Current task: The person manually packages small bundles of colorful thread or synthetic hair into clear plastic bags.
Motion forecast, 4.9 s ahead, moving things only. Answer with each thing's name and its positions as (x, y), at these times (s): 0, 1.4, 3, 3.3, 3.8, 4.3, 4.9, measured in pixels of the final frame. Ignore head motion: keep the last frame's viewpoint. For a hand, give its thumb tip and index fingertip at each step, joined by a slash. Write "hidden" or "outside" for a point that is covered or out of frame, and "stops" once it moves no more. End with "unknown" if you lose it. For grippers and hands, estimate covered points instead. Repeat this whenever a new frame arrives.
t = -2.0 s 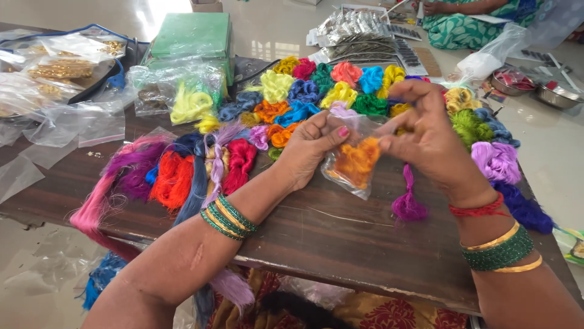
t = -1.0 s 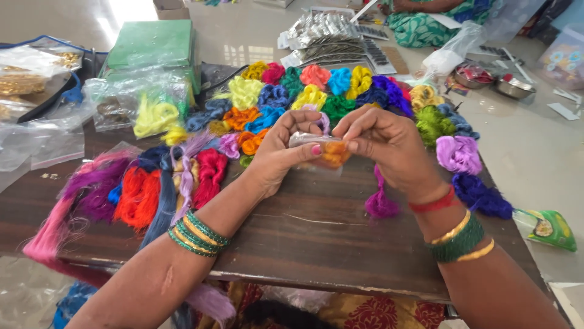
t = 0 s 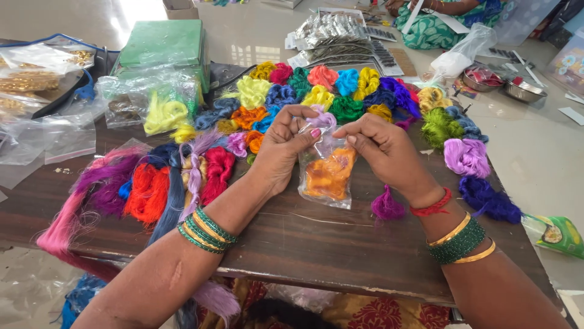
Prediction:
clear bag of orange thread: (328, 170) (155, 69) (132, 130) stops
small clear plastic bag: hidden hidden hidden hidden (323, 298) (337, 223) (337, 130)
left hand: (316, 134)/(312, 115) (124, 47)/(126, 45) unknown
right hand: (350, 141)/(342, 139) (346, 137)/(338, 125) (351, 133)/(346, 128) (357, 127)/(353, 125) (359, 130)/(354, 126) (395, 144)/(333, 163) (359, 131)/(359, 130)

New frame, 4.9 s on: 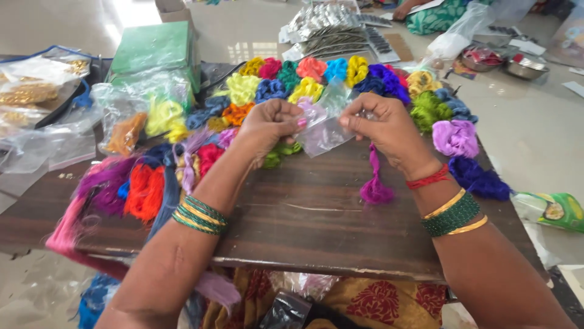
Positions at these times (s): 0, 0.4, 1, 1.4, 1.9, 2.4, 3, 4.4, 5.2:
small clear plastic bag: (324, 123) (325, 146) (321, 163) (315, 153) (320, 143) (331, 142) (331, 144) (324, 144) (314, 156)
light purple thread bundle: (455, 139) (455, 139) (455, 139) (455, 139) (445, 140) (434, 125) (389, 106) (352, 128) (325, 137)
left hand: (304, 127)/(301, 114) (301, 122)/(296, 129) (311, 170)/(341, 127) (317, 187)/(330, 119) (320, 186)/(332, 112) (328, 184)/(331, 109) (333, 181)/(332, 111) (330, 172)/(322, 107) (326, 168)/(327, 113)
right hand: (344, 124)/(344, 122) (337, 152)/(320, 137) (340, 160)/(326, 160) (358, 138)/(331, 125) (428, 136)/(462, 140) (425, 129)/(433, 108) (390, 106)/(396, 83) (366, 137)/(338, 114) (346, 165)/(332, 136)

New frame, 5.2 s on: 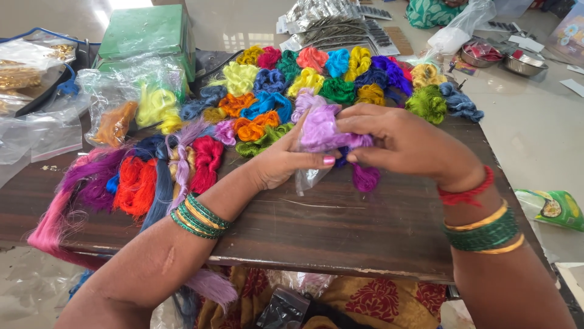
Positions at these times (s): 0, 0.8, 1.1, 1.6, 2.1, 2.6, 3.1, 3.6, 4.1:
small clear plastic bag: (315, 151) (325, 157) (324, 166) (318, 188) (338, 157) (327, 158) (336, 154) (320, 151) (324, 141)
light purple thread bundle: (327, 131) (332, 153) (327, 175) (319, 192) (342, 160) (327, 165) (338, 157) (322, 156) (326, 149)
left hand: (328, 163)/(327, 105) (319, 165)/(341, 116) (330, 161)/(343, 126) (332, 144)/(355, 136) (331, 180)/(340, 109) (330, 156)/(335, 140) (320, 130)/(316, 124) (304, 115)/(302, 104) (314, 126)/(313, 106)
right hand: (350, 160)/(334, 129) (367, 150)/(353, 132) (356, 164)/(336, 159) (351, 178)/(340, 181) (358, 146)/(338, 146) (351, 149)/(341, 143) (343, 122)/(345, 109) (339, 121)/(335, 110) (341, 120)/(335, 106)

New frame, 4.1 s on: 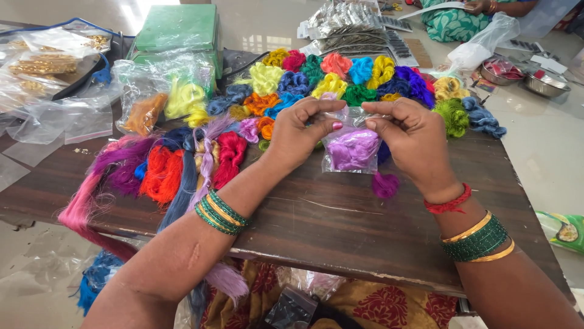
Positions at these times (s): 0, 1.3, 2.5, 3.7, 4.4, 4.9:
small clear plastic bag: (351, 142) (362, 118) (86, 84) (125, 103) stops
light purple thread bundle: (353, 149) (362, 126) (92, 90) (123, 107) stops
small clear plastic bag: hidden hidden hidden hidden (332, 289) (344, 322)
left hand: (341, 126)/(342, 106) (245, 124)/(220, 93) (104, 111)/(91, 112) (296, 291)/(304, 270) (298, 293)/(315, 281) (300, 246)/(299, 240)
right hand: (370, 122)/(365, 107) (398, 102)/(401, 107) (345, 151)/(333, 145) (415, 102)/(415, 101) (388, 116)/(391, 115) (382, 124)/(385, 121)

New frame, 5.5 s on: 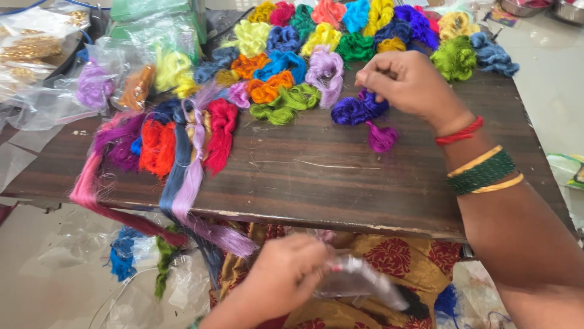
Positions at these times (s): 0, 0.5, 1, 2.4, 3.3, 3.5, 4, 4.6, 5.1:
dark indigo thread bundle: (358, 110) (358, 110) (358, 110) (352, 113) (437, 23) (434, 26) (377, 67) (371, 105) (339, 112)
small clear plastic bag: (358, 279) (348, 75) (331, 110) (317, 69) (341, 108) (344, 115) (346, 122) (335, 120) (343, 115)
left hand: (319, 262)/(322, 254) (314, 72)/(314, 74) (328, 90)/(320, 91) (320, 102)/(312, 25) (344, 121)/(344, 51) (347, 135)/(356, 60) (343, 145)/(368, 65) (339, 140)/(362, 63) (339, 136)/(363, 62)
right hand: (365, 78)/(362, 83) (358, 76)/(355, 63) (344, 103)/(347, 97) (372, 92)/(371, 85) (448, 10)/outside (448, 6)/outside (388, 53)/(389, 28) (380, 75)/(373, 91) (386, 79)/(380, 65)

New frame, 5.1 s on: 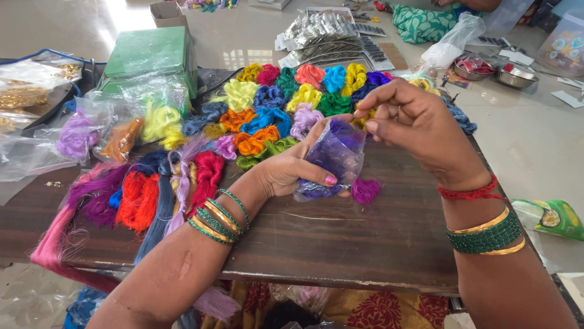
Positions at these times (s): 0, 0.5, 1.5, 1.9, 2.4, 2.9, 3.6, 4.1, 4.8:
dark indigo thread bundle: (332, 163) (333, 163) (333, 155) (346, 149) (336, 164) (324, 157) (326, 167) (59, 144) (59, 167)
small clear plastic bag: (332, 160) (333, 155) (332, 149) (344, 139) (340, 152) (331, 147) (330, 157) (61, 133) (59, 160)
left hand: (330, 182)/(349, 115) (339, 163)/(345, 117) (313, 116)/(329, 112) (322, 133)/(323, 120) (321, 134)/(323, 125) (305, 127)/(308, 128) (321, 141)/(320, 132) (37, 112)/(32, 107) (34, 166)/(22, 126)
right hand: (371, 132)/(365, 120) (350, 150)/(334, 137) (352, 119)/(345, 117) (358, 113)/(345, 109) (348, 120)/(336, 115) (355, 126)/(347, 123) (341, 133)/(338, 125) (355, 115)/(347, 107) (363, 113)/(360, 99)

